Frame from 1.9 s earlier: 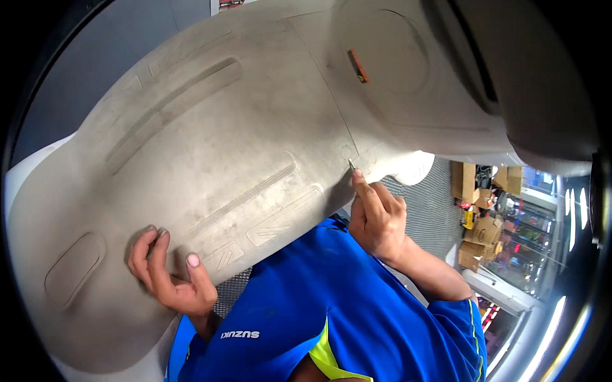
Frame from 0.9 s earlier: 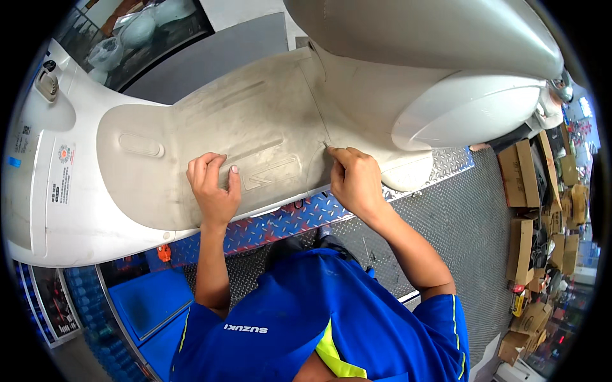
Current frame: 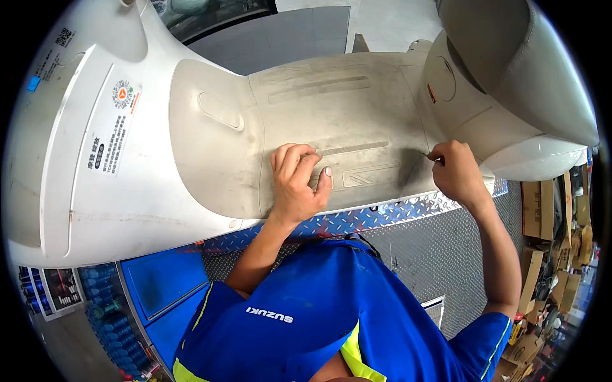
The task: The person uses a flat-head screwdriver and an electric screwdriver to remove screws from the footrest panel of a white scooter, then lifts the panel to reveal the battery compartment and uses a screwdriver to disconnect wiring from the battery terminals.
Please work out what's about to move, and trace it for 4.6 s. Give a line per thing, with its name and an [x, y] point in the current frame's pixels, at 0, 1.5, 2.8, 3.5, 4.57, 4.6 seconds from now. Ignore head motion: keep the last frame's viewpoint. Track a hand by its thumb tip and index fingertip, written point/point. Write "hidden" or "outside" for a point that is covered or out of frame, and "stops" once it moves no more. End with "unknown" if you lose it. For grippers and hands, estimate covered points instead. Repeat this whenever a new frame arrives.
small flat-head screwdriver: [427, 156] [431, 156] [419, 154] [425, 156] [247, 129] [248, 133]
left hand: [323, 170]/[319, 160] [304, 181]/[298, 164] [411, 146]/[426, 146] [416, 150]/[424, 146] [243, 234]/[244, 229] [240, 238]/[241, 233]
right hand: [445, 165]/[433, 157] [447, 162]/[440, 163] [419, 182]/[423, 160] [431, 178]/[429, 170] [256, 131]/[253, 129] [258, 132]/[255, 129]

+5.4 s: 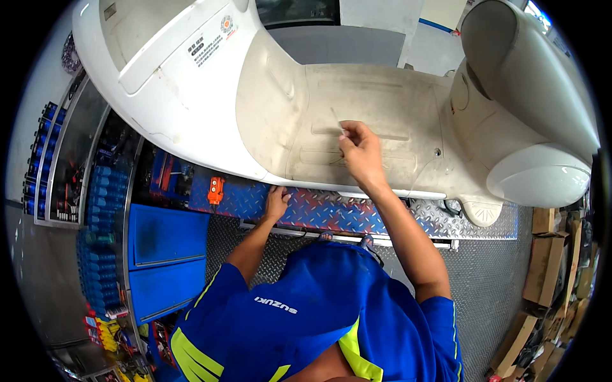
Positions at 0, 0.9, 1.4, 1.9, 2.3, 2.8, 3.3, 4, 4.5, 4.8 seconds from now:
small flat-head screwdriver: [338, 122] [294, 97] [372, 172] [430, 243] [445, 289] [495, 306] [534, 291] [565, 237] [556, 180] [544, 134]
left hand: [287, 194]/[284, 191] [282, 87]/[293, 83] [315, 91]/[325, 78] [398, 195]/[413, 183] [424, 293]/[434, 284] [493, 301]/[495, 292] [539, 281]/[537, 280] [567, 228]/[566, 228] [555, 176]/[553, 179] [546, 142]/[538, 133]
right hand: [339, 137]/[338, 127] [304, 104]/[297, 99] [311, 132]/[304, 122] [424, 257]/[430, 242] [443, 298]/[445, 292] [494, 314]/[495, 308] [534, 293]/[534, 288] [566, 237]/[565, 235] [558, 181]/[556, 181] [545, 136]/[544, 134]

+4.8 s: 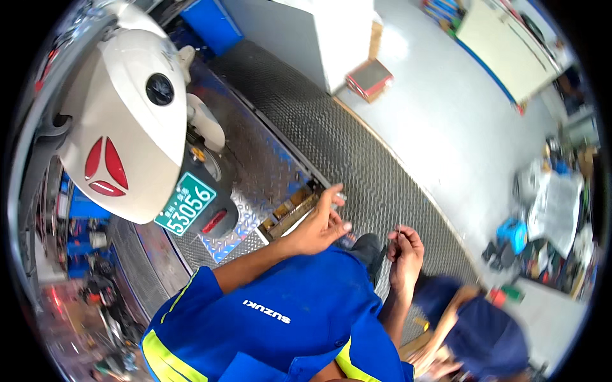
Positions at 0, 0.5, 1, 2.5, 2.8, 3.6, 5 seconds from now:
small flat-head screwdriver: [400, 227] [384, 80] [263, 34] [156, 60] stops
left hand: [348, 224]/[341, 189] [358, 94]/[335, 78] [264, 52]/[250, 53] [187, 67]/[192, 76] [186, 68]/[192, 77] [186, 68]/[187, 79] [184, 64]/[187, 75]
right hand: [401, 234]/[399, 227] [393, 84]/[385, 80] [269, 32]/[263, 33] [154, 54]/[156, 58] [153, 54]/[155, 58] [153, 55]/[156, 57] [152, 58]/[157, 62]

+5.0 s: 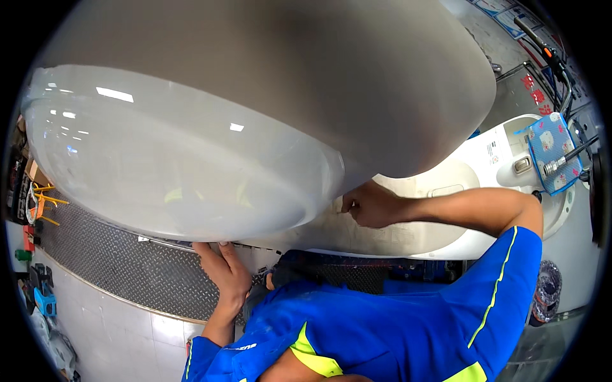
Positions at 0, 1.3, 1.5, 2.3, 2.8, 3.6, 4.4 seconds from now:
right hand: [359, 209]/[348, 212] [341, 232]/[338, 225] [341, 230]/[338, 219] [364, 209]/[351, 213] [355, 212]/[348, 213] [337, 237]/[339, 218] [340, 204]/[342, 203]

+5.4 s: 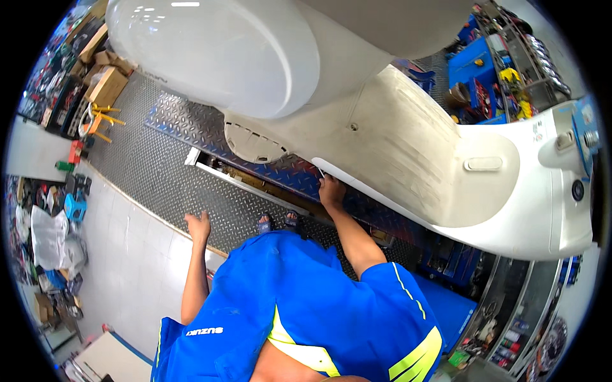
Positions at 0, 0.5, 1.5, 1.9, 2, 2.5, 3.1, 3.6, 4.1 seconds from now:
small flat-head screwdriver: [321, 174] hidden hidden [160, 142] [145, 126] [171, 76] [199, 37] [269, 22] [279, 59]
left hand: [204, 211]/[190, 214] [220, 269]/[219, 272] [145, 217]/[144, 223] [127, 149]/[124, 159] [118, 143]/[115, 150] [114, 164]/[117, 169] [142, 86]/[142, 92] [199, 21]/[195, 25] outside
right hand: [322, 179]/[326, 175] [340, 184]/[343, 177] [292, 152]/[302, 151] [161, 142]/[162, 137] [142, 129]/[144, 124] [147, 91]/[151, 88] [193, 40]/[195, 41] [262, 22]/[265, 24] [274, 54]/[277, 59]

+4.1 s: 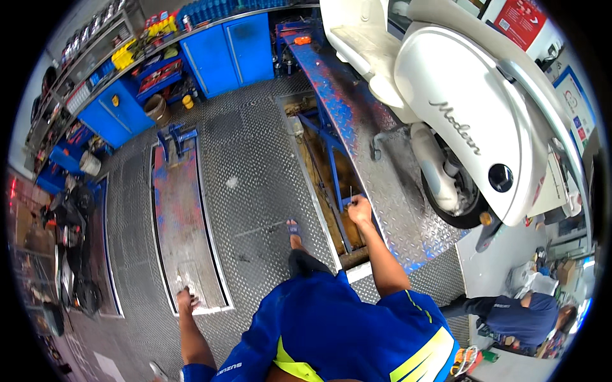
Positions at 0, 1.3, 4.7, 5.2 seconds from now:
black electric screwdriver: hidden hidden outside [255, 5]
left hand: [185, 285]/[190, 290] [188, 106]/[187, 109] outside [252, 3]/[262, 5]
right hand: [350, 204]/[351, 199] [315, 67]/[319, 69] unknown

